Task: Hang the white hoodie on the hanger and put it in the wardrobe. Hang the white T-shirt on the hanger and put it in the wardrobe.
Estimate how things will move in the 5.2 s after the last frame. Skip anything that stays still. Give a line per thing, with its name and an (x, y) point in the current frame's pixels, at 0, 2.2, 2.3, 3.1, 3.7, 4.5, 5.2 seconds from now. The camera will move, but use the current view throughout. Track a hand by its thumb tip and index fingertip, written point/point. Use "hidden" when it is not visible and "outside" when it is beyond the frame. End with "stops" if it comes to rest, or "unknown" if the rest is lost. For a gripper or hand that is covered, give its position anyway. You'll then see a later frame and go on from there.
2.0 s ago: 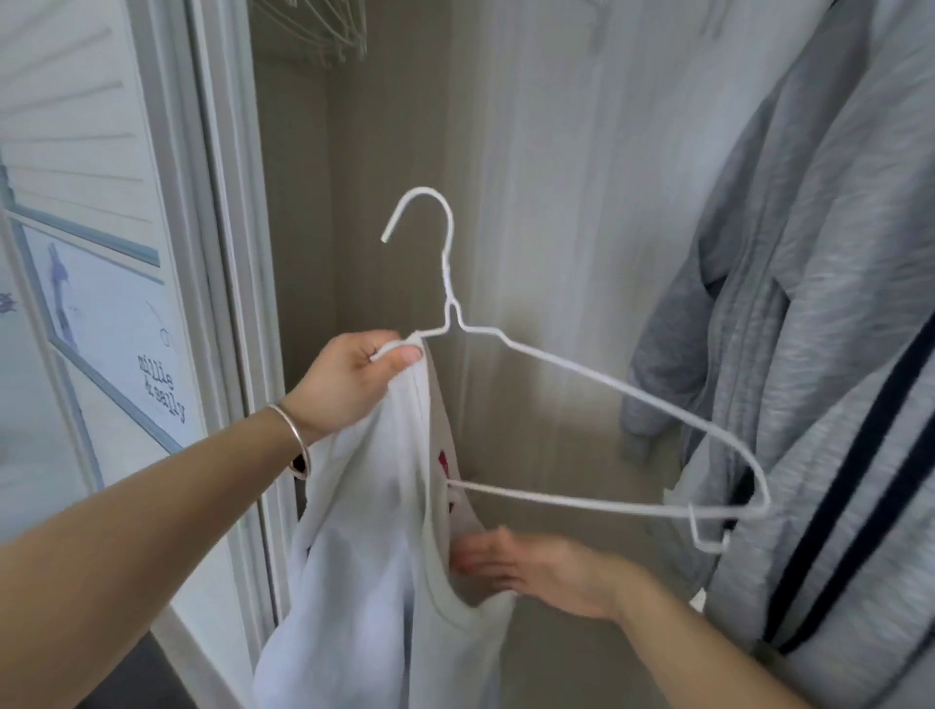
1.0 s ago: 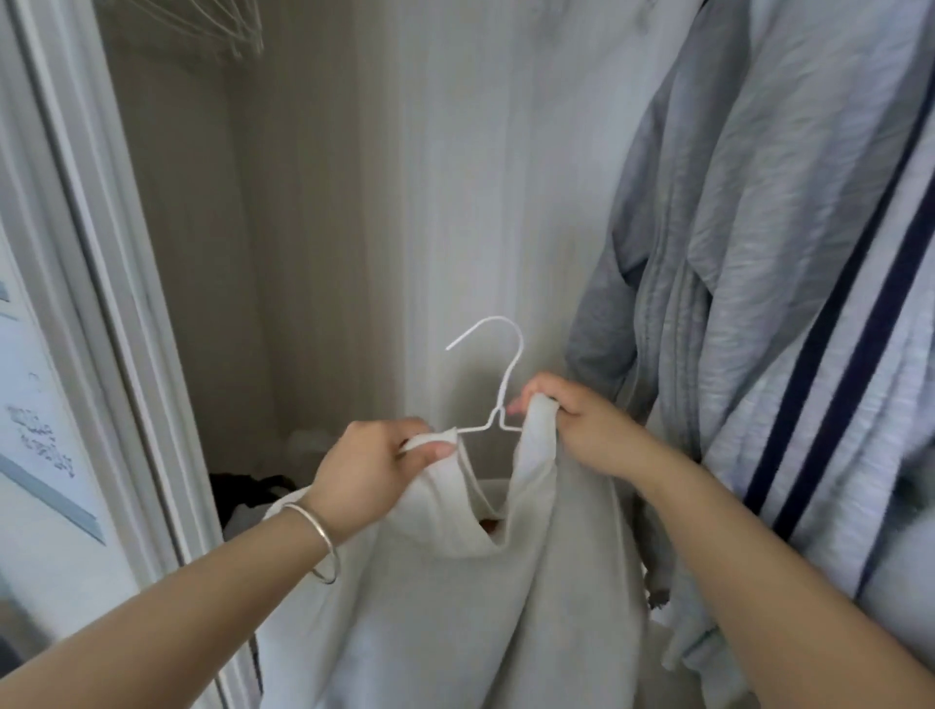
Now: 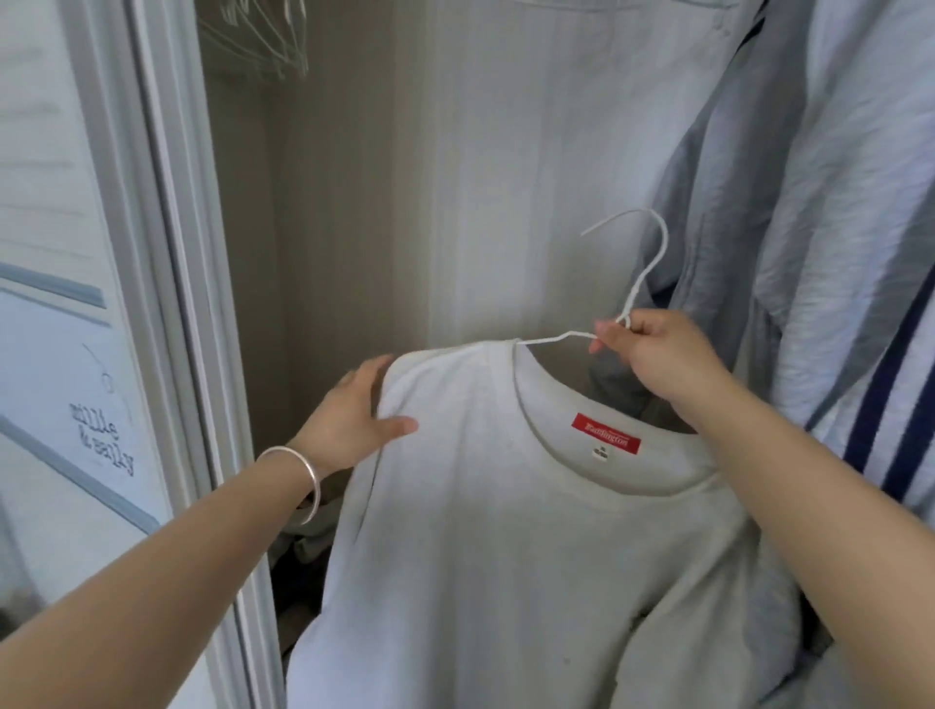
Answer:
white sweatshirt with black logo: (511, 563) hidden (849, 136) (807, 218) hidden hidden hidden
white wire hanger: (599, 373) hidden outside outside hidden hidden hidden

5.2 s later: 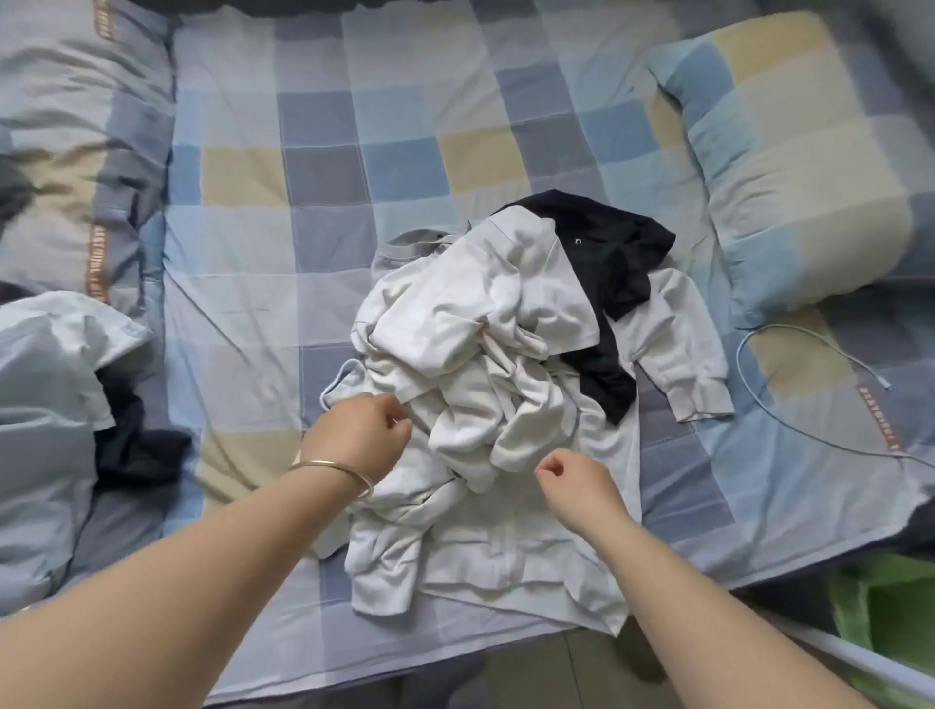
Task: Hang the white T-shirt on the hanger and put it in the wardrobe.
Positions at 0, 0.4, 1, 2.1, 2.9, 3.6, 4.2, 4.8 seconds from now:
white T-shirt with red lettering: (482, 336) (476, 333) (479, 406) hidden hidden hidden hidden hidden
left hand: (402, 411)/(403, 416) (447, 348)/(449, 349) (453, 489)/(445, 466) unknown
right hand: (546, 467)/(535, 477) (504, 403)/(497, 408) (551, 363)/(489, 366) unknown

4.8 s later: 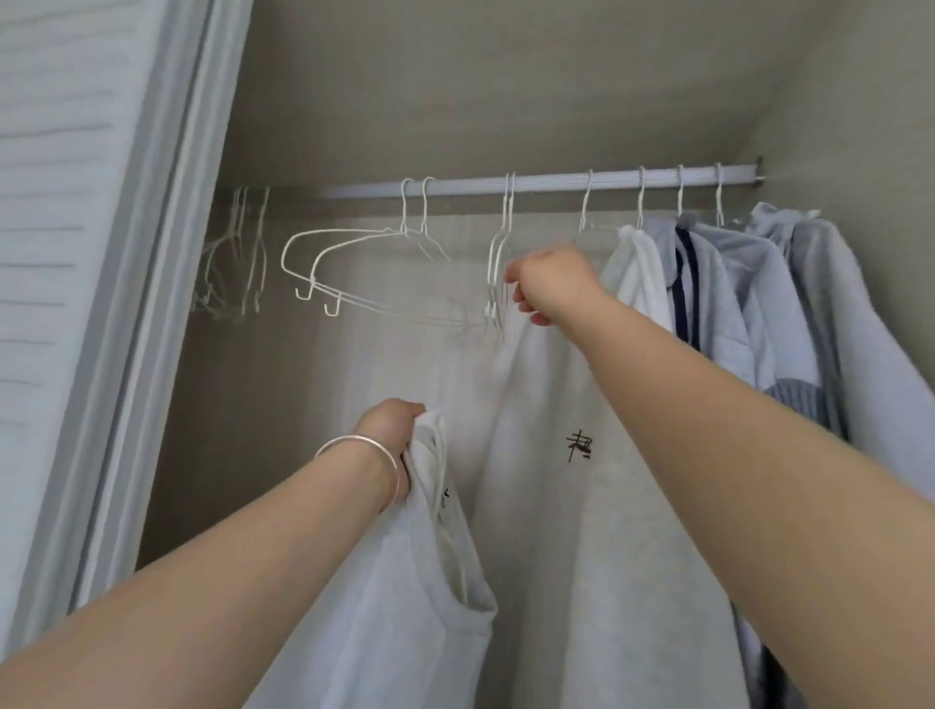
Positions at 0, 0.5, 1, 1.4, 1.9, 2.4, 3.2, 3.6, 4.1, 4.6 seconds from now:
white T-shirt with red lettering: (394, 614) (400, 462) (384, 469) (378, 601) outside hidden hidden hidden hidden hidden
white wire hanger: (501, 281) (504, 274) (542, 266) (561, 393) outside outside hidden hidden outside outside
left hand: (428, 410)/(435, 420) (408, 395)/(413, 403) (390, 435)/(398, 446) (389, 534)/(399, 547) (308, 652)/outside unknown
right hand: (511, 276)/(509, 281) (507, 244)/(503, 255) (542, 250)/(539, 256) (574, 404)/(566, 376) outside outside unknown

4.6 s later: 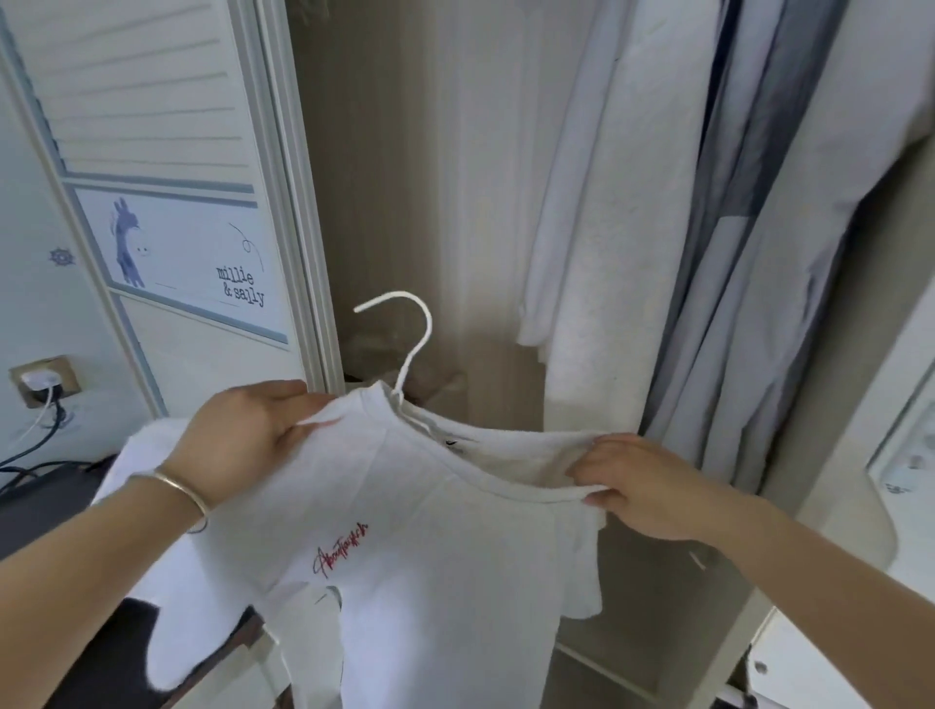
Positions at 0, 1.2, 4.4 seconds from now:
white T-shirt with red lettering: (424, 570) (537, 552) (638, 19)
white wire hanger: (397, 424) (543, 338) outside
left hand: (320, 414)/(334, 407) (481, 345)/(478, 343) outside
right hand: (578, 489)/(563, 489) (591, 308)/(576, 334) outside

